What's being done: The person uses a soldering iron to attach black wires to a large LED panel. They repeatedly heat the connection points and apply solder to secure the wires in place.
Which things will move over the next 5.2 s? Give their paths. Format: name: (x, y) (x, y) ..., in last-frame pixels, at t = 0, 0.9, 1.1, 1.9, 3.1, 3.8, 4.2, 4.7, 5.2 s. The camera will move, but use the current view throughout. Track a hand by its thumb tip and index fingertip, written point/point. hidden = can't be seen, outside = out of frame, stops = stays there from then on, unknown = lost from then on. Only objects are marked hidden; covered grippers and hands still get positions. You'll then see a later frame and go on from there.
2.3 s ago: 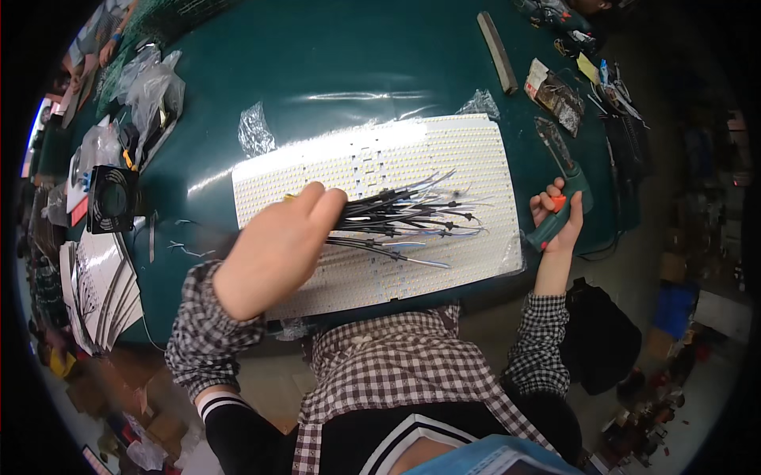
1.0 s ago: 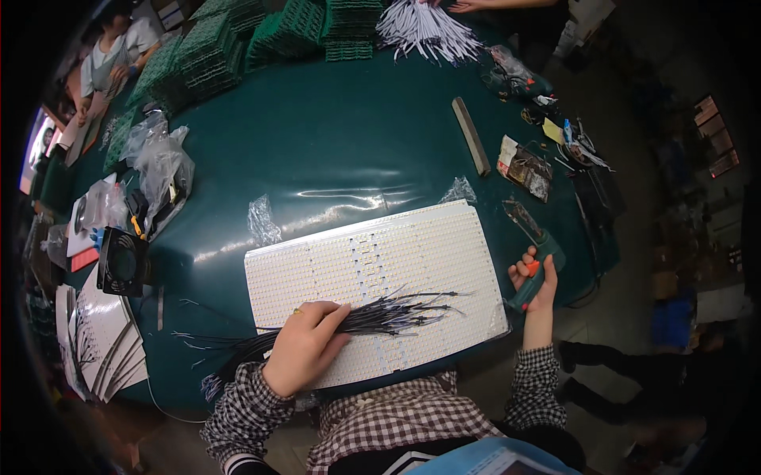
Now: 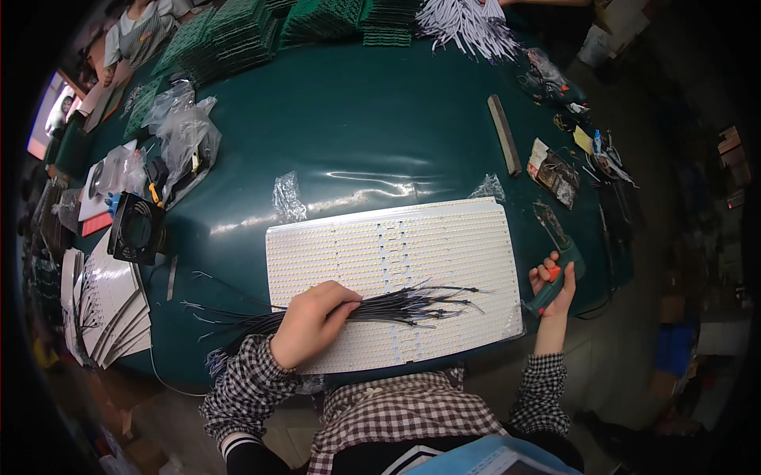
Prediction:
green soldering gun: (567, 248) (567, 247) (584, 253) (544, 246) (531, 256) (527, 252) (549, 253) (537, 261) (530, 260)
black wire: hidden hidden (334, 277) (344, 259) (351, 243) (342, 232) (354, 234) (359, 231) (361, 235)
left hand: (354, 310)/(355, 300) (342, 299)/(348, 293) (324, 286)/(323, 278) (360, 266)/(361, 256) (370, 243)/(365, 240) (361, 234)/(358, 235) (373, 235)/(368, 235) (378, 233)/(371, 232) (379, 234)/(372, 233)
right hand: (571, 263)/(555, 256) (570, 258)/(553, 252) (582, 268)/(565, 259) (544, 263)/(523, 256) (530, 271)/(512, 265) (528, 268)/(507, 261) (548, 274)/(527, 261) (536, 280)/(517, 269) (526, 282)/(513, 267)

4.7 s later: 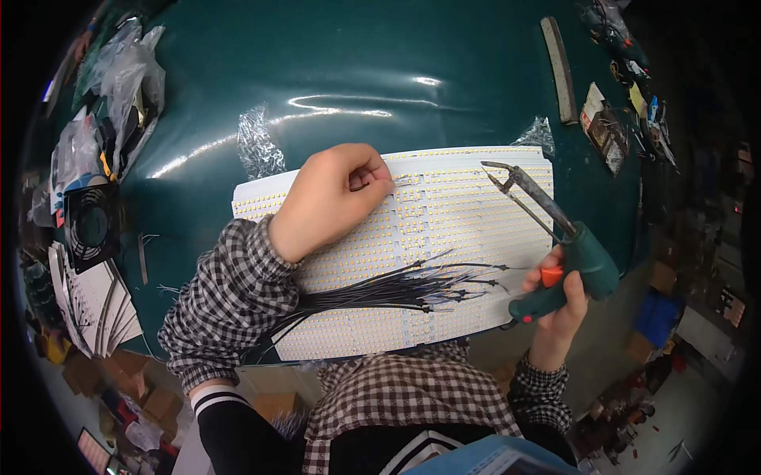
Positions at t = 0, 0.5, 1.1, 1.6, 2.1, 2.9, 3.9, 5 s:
green soldering gun: (580, 247) (573, 243) (570, 244) (568, 249) (566, 249) (564, 249) (531, 263) (538, 263)
black wire: (361, 182) (364, 186) (372, 190) (284, 211) stops
right hand: (576, 274)/(554, 246) (564, 270)/(550, 241) (563, 273)/(547, 246) (557, 277)/(543, 247) (554, 278)/(540, 250) (553, 279)/(539, 249) (509, 290)/(509, 273) (514, 292)/(513, 275)

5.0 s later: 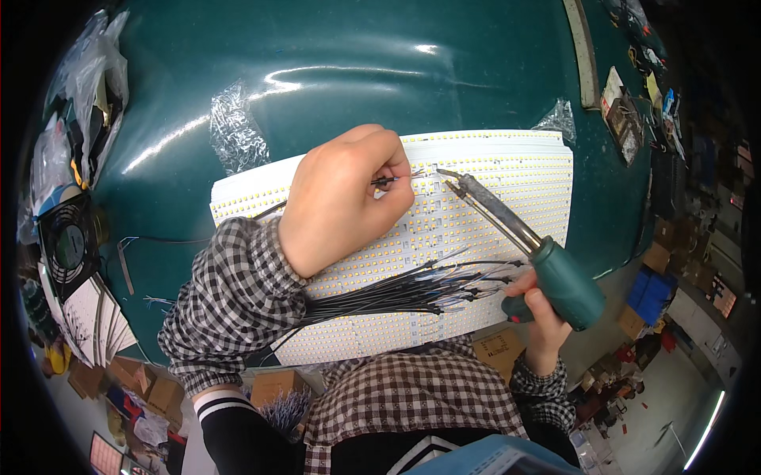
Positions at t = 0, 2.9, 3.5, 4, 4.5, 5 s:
green soldering gun: (552, 261) (546, 259) (554, 259) (573, 257) (566, 257) (574, 260)
black wire: (269, 210) (267, 209) (268, 210) (263, 186) stops
left hand: (397, 176)/(392, 173) (400, 175)/(399, 170) (401, 179)/(399, 174) (402, 265)/(409, 254) (420, 255)/(416, 246) (399, 217)/(399, 205)
right hand: (526, 293)/(524, 271) (512, 291)/(522, 270) (528, 290)/(529, 264) (548, 286)/(544, 260) (544, 279)/(546, 264) (552, 289)/(549, 264)

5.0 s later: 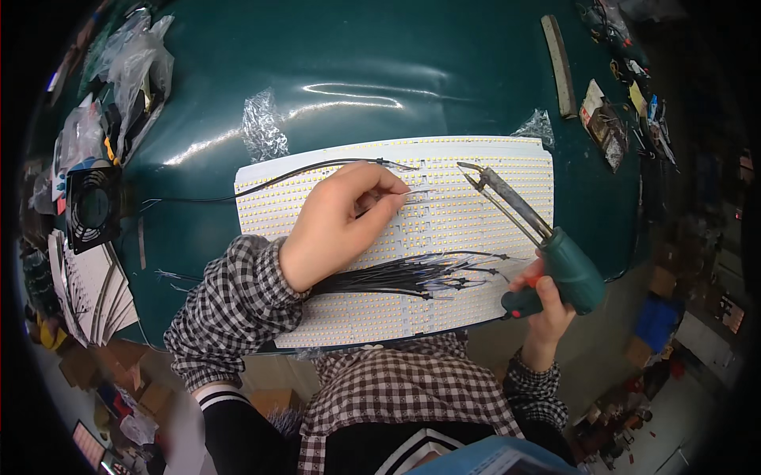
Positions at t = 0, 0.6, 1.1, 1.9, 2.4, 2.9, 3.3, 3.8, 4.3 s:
green soldering gun: (560, 251) (550, 245) (580, 243) (578, 231) (578, 244) (573, 243) (569, 244) (560, 248) (540, 262)
black wire: (369, 202) (366, 204) (394, 199) (391, 207) (380, 207) (363, 198) (380, 194) (384, 190) (387, 192)
left hand: (394, 205)/(395, 196) (393, 204)/(386, 198) (406, 206)/(402, 196) (410, 213)/(403, 204) (405, 206)/(401, 202) (387, 193)/(382, 191) (398, 189)/(392, 184) stops
right hand: (540, 278)/(536, 257) (530, 267)/(528, 259) (567, 262)/(555, 242) (569, 252)/(557, 231) (566, 269)/(554, 243) (560, 269)/(547, 243) (556, 272)/(545, 244) (546, 277)/(536, 250) (515, 292)/(517, 271)

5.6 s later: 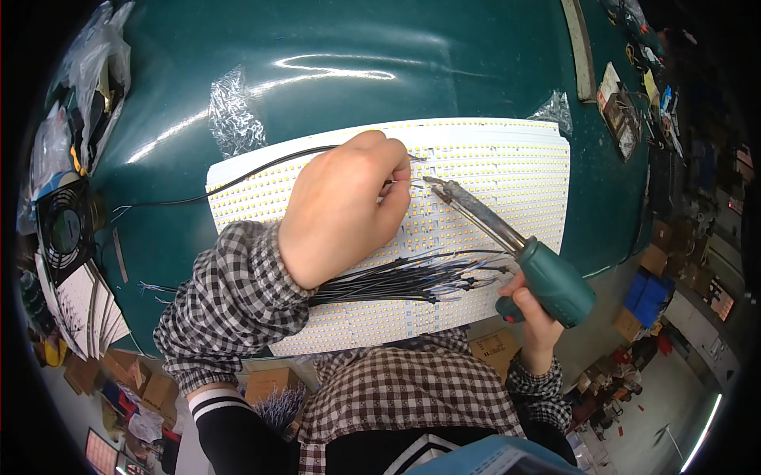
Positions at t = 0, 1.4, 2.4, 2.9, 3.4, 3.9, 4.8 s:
green soldering gun: (540, 260) (559, 257) (542, 260) (540, 260) (544, 261) (577, 258) (572, 259)
black wire: (386, 185) (399, 178) (400, 180) (400, 179) (400, 179) (415, 172) (415, 172)
left hand: (396, 180)/(393, 177) (403, 177)/(398, 169) (401, 178)/(397, 170) (400, 179)/(397, 171) (401, 178)/(397, 170) (390, 260)/(395, 250) (392, 200)/(390, 192)
right hand: (516, 292)/(518, 263) (534, 289)/(536, 257) (507, 294)/(525, 261) (501, 296)/(525, 259) (519, 292)/(523, 266) (560, 288)/(551, 254) (552, 292)/(550, 252)

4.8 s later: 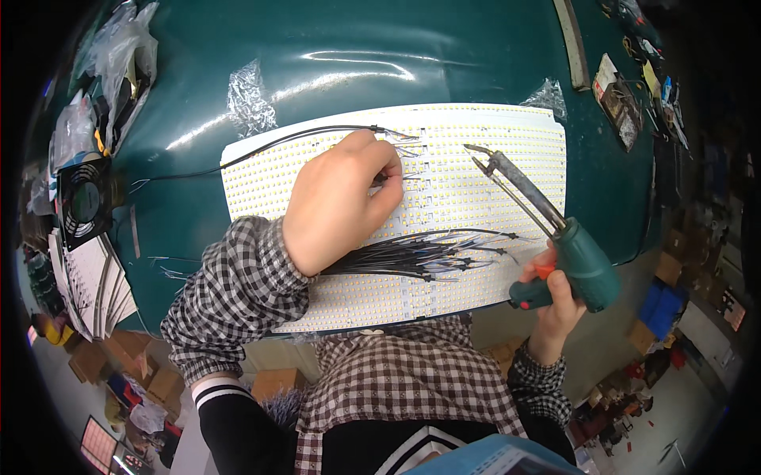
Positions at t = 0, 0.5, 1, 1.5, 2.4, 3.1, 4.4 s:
green soldering gun: (573, 241) (551, 254) (537, 259) (533, 257) (542, 257) (536, 259) (543, 257)
black wire: (380, 179) (383, 178) (383, 179) (384, 179) (385, 180) (400, 176) (400, 176)
left hand: (390, 178)/(388, 171) (394, 180)/(393, 171) (391, 181)/(390, 172) (391, 181)/(390, 172) (395, 183)/(394, 169) (404, 176)/(400, 171) (407, 179)/(399, 173)
right hand: (553, 274)/(551, 236) (521, 287)/(528, 260) (500, 289)/(517, 266) (497, 289)/(515, 264) (509, 289)/(520, 262) (501, 290)/(516, 262) (518, 285)/(514, 269)

